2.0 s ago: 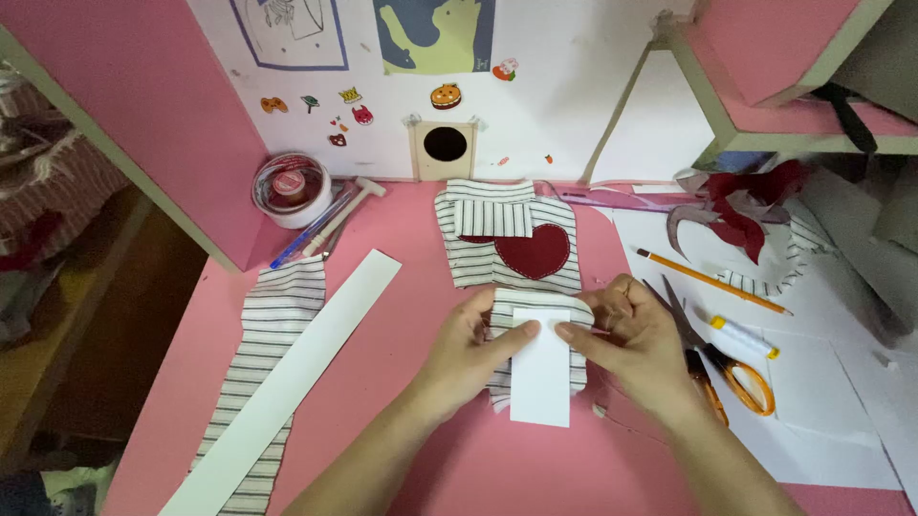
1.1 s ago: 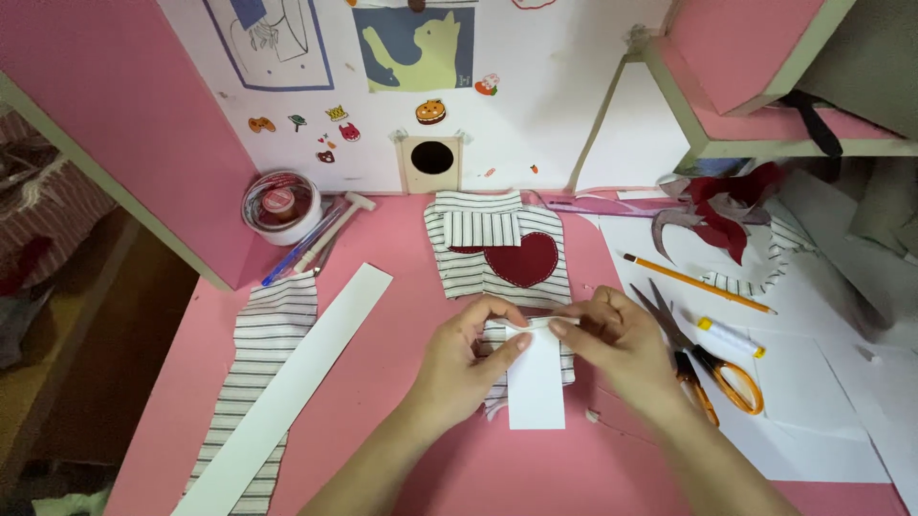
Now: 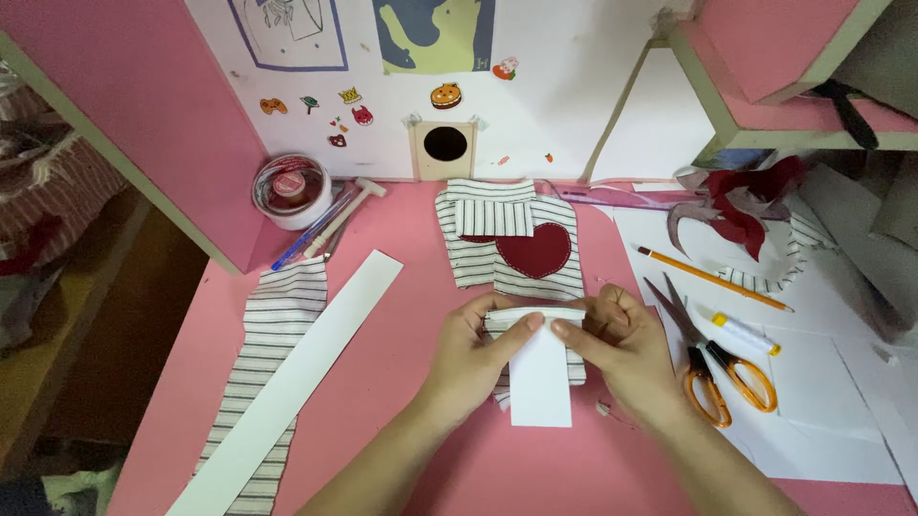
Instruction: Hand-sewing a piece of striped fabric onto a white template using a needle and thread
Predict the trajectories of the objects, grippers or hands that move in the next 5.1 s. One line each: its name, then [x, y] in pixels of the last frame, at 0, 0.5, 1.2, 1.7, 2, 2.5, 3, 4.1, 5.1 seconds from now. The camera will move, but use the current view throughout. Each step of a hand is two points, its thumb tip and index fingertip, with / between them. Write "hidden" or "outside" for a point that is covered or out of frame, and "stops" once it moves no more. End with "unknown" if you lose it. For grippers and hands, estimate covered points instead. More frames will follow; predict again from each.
striped fabric piece with white template: [538, 361] [542, 367] [511, 340] [517, 347] [521, 350] [527, 354] [519, 345] [534, 373] [511, 372]
sewing needle with white thread: hidden hidden [559, 300] [546, 322] [553, 316] [559, 324] [547, 324] hidden hidden
left hand: [553, 330]/[541, 330] [548, 322]/[540, 317] [515, 300]/[503, 295] [526, 309]/[523, 303] [530, 311]/[534, 306] [531, 339]/[550, 323] [529, 335]/[536, 315] [552, 340]/[551, 328] [526, 329]/[520, 315]
right hand: [555, 329]/[613, 333] [556, 328]/[618, 334] [586, 314]/[563, 304] [559, 339]/[554, 339] [562, 332]/[558, 339] [569, 330]/[565, 334] [555, 331]/[549, 342] [567, 320]/[553, 314] [600, 314]/[606, 294]

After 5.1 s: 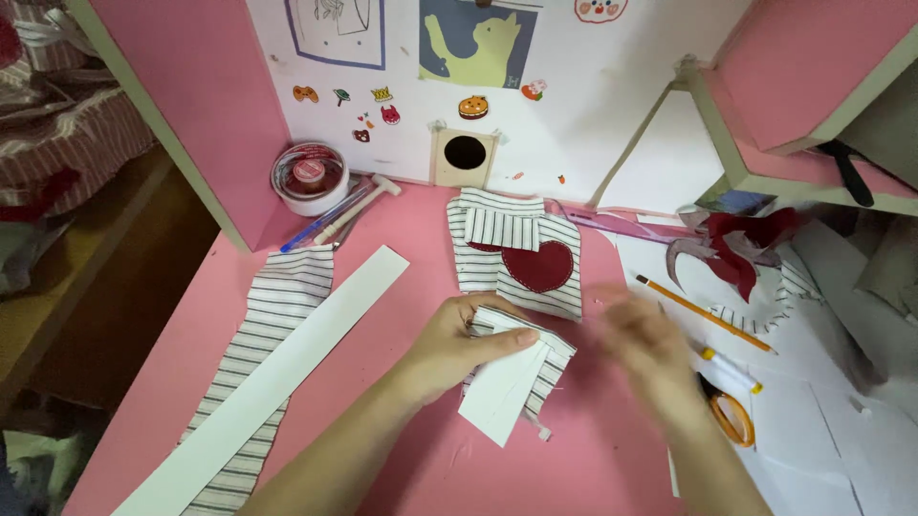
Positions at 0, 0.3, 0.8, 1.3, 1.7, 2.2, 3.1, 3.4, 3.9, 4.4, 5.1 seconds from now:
striped fabric piece with white template: [514, 376] [511, 373] [515, 373] [514, 370] [518, 366] [526, 376] [528, 374] [524, 373] [527, 372] [530, 375] [541, 369]
sewing needle with white thread: hidden [575, 352] [602, 317] [629, 283] [625, 298] hidden hidden hidden [561, 326] [568, 328] [578, 331]
left hand: [533, 336]/[528, 322] [530, 332]/[527, 323] [540, 345]/[534, 334] [533, 343]/[528, 332] [541, 344]/[533, 333] [547, 349]/[543, 335] [555, 341]/[549, 332] [556, 346]/[549, 326] [552, 338]/[545, 326] [555, 344]/[548, 329] [556, 343]/[553, 336]
right hand: [600, 333]/[608, 314] [579, 338]/[574, 347] [595, 335]/[605, 320] [642, 291]/[635, 283] [621, 303]/[619, 291] [561, 344]/[561, 333] [555, 343]/[560, 333] [555, 346]/[562, 335] [564, 330]/[561, 316] [556, 346]/[558, 337] [594, 319]/[596, 297]

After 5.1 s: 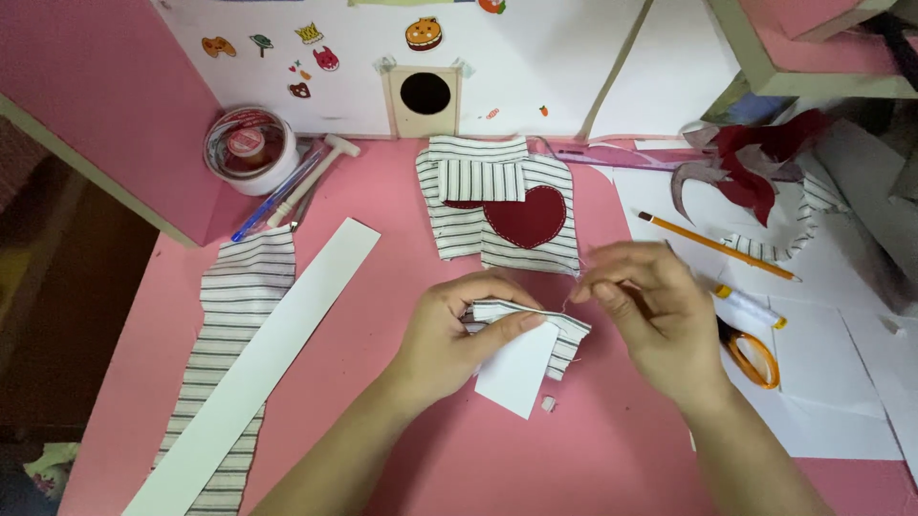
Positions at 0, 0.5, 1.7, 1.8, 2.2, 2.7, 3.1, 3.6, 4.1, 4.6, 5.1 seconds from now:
striped fabric piece with white template: [526, 354] [524, 357] [521, 368] [519, 370] [514, 377] [506, 368] [505, 369] [504, 355] [509, 367] [462, 304] [462, 308]
sewing needle with white thread: [568, 301] [567, 312] [556, 318] [555, 318] [552, 325] [546, 313] [550, 307] [567, 291] [556, 320] hidden hidden
left hand: [541, 321]/[538, 312] [539, 328]/[537, 317] [539, 338]/[536, 324] [539, 340]/[536, 325] [538, 340]/[534, 324] [531, 331]/[526, 317] [533, 325]/[527, 309] [524, 310]/[521, 300] [531, 322]/[525, 308] [458, 261]/[453, 256] [461, 262]/[457, 253]
right hand: [586, 284]/[586, 258] [574, 296]/[569, 299] [560, 314]/[561, 325] [559, 315]/[559, 324] [556, 319]/[554, 325] [556, 320]/[549, 318] [560, 322]/[547, 294] [566, 301]/[563, 281] [557, 331]/[557, 331] unknown

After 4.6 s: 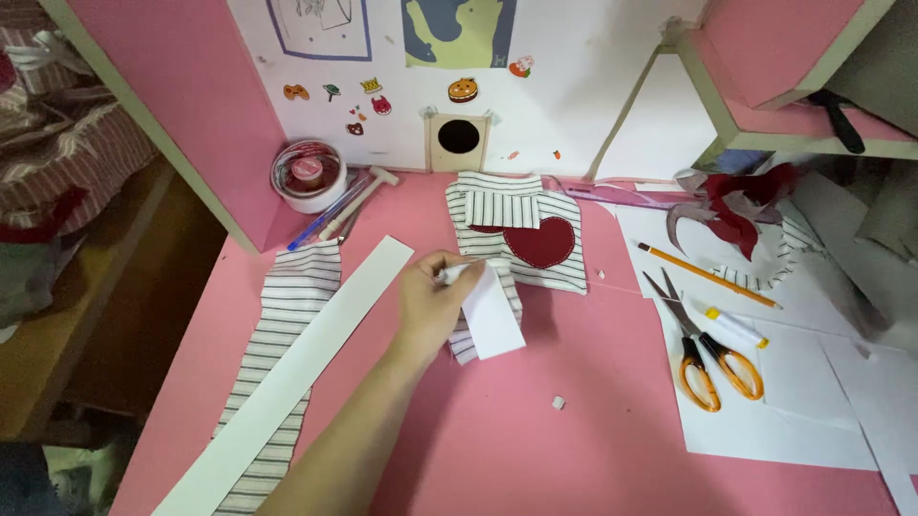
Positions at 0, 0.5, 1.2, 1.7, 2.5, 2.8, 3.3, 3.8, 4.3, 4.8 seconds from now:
striped fabric piece with white template: [486, 308] [490, 305] [505, 317] [520, 332] [523, 335] [507, 323] [512, 320] [519, 321] [521, 319] [525, 333]
sewing needle with white thread: hidden hidden hidden hidden hidden [572, 275] [560, 284] [544, 294] [546, 294] [549, 301]
left hand: [485, 271]/[480, 268] [491, 267]/[488, 261] [506, 266]/[499, 262] [534, 299]/[529, 288] [537, 297]/[530, 288] [512, 287]/[508, 280] [519, 289]/[515, 282] [525, 289]/[525, 280] [528, 294]/[530, 283] [523, 312]/[539, 297]

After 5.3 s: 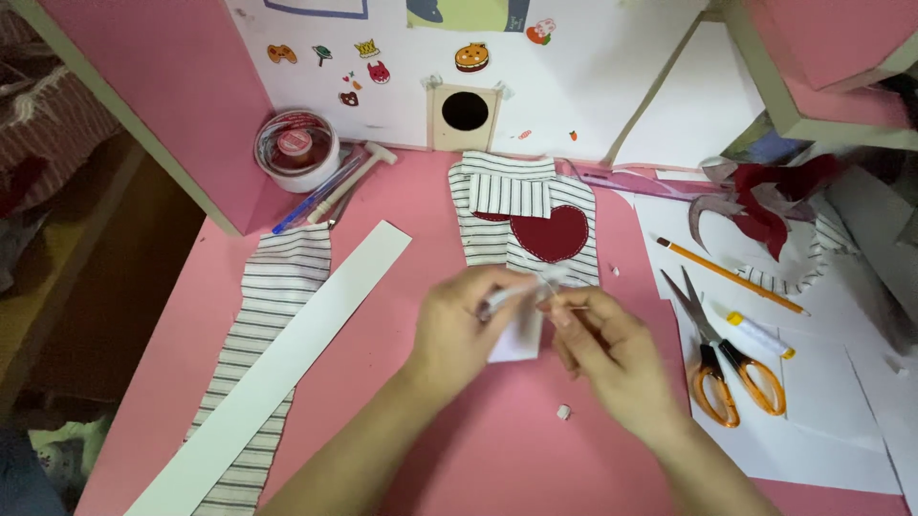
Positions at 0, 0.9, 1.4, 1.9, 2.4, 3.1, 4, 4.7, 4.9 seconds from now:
striped fabric piece with white template: [518, 315] [380, 218] [542, 369] [540, 374] [533, 369] [532, 371] [504, 281] [502, 281] [518, 290]
sewing needle with white thread: [548, 294] hidden hidden [636, 269] [635, 260] [634, 248] hidden hidden hidden
left hand: [517, 296]/[532, 285] [339, 195]/[338, 198] [567, 344]/[559, 321] [559, 342]/[556, 323] [558, 342]/[552, 321] [551, 336]/[548, 319] [488, 251]/[481, 257] [484, 255]/[482, 255] [518, 281]/[517, 277]
right hand: [561, 317]/[547, 309] [593, 326]/[587, 331] [583, 303]/[568, 303] [677, 249]/[675, 248] [589, 324]/[569, 309] [650, 248]/[639, 244] [543, 319]/[547, 333] [538, 316]/[539, 337] [530, 317]/[532, 337]

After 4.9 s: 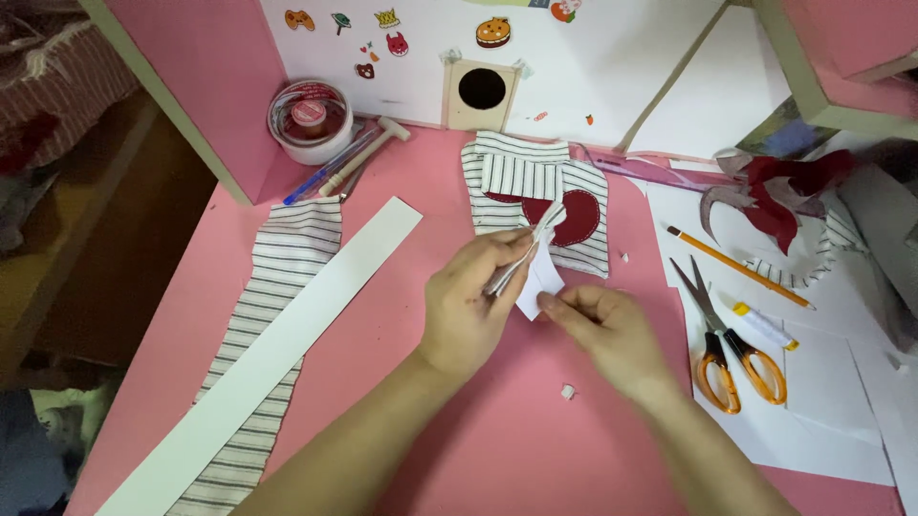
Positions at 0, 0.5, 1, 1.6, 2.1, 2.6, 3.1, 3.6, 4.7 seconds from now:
striped fabric piece with white template: [532, 267] [517, 268] [529, 269] [525, 265] [512, 266] [535, 297] [549, 351] stops
sewing needle with white thread: hidden hidden [571, 311] [566, 310] [545, 314] [640, 253] [597, 281] [595, 292] [664, 224]
left hand: [534, 256]/[533, 252] [495, 234]/[489, 245] [511, 232]/[509, 240] [503, 234]/[498, 234] [485, 220]/[480, 232] [540, 258]/[530, 254] [575, 309]/[567, 294] [575, 323]/[571, 305] [574, 327]/[566, 309]
right hand: [541, 295]/[541, 315] [541, 312]/[541, 322] [579, 302]/[574, 316] [584, 300]/[575, 309] [545, 324]/[542, 329] [641, 244]/[663, 268] [609, 270]/[636, 281] [605, 281]/[608, 291] [688, 226]/[687, 237]

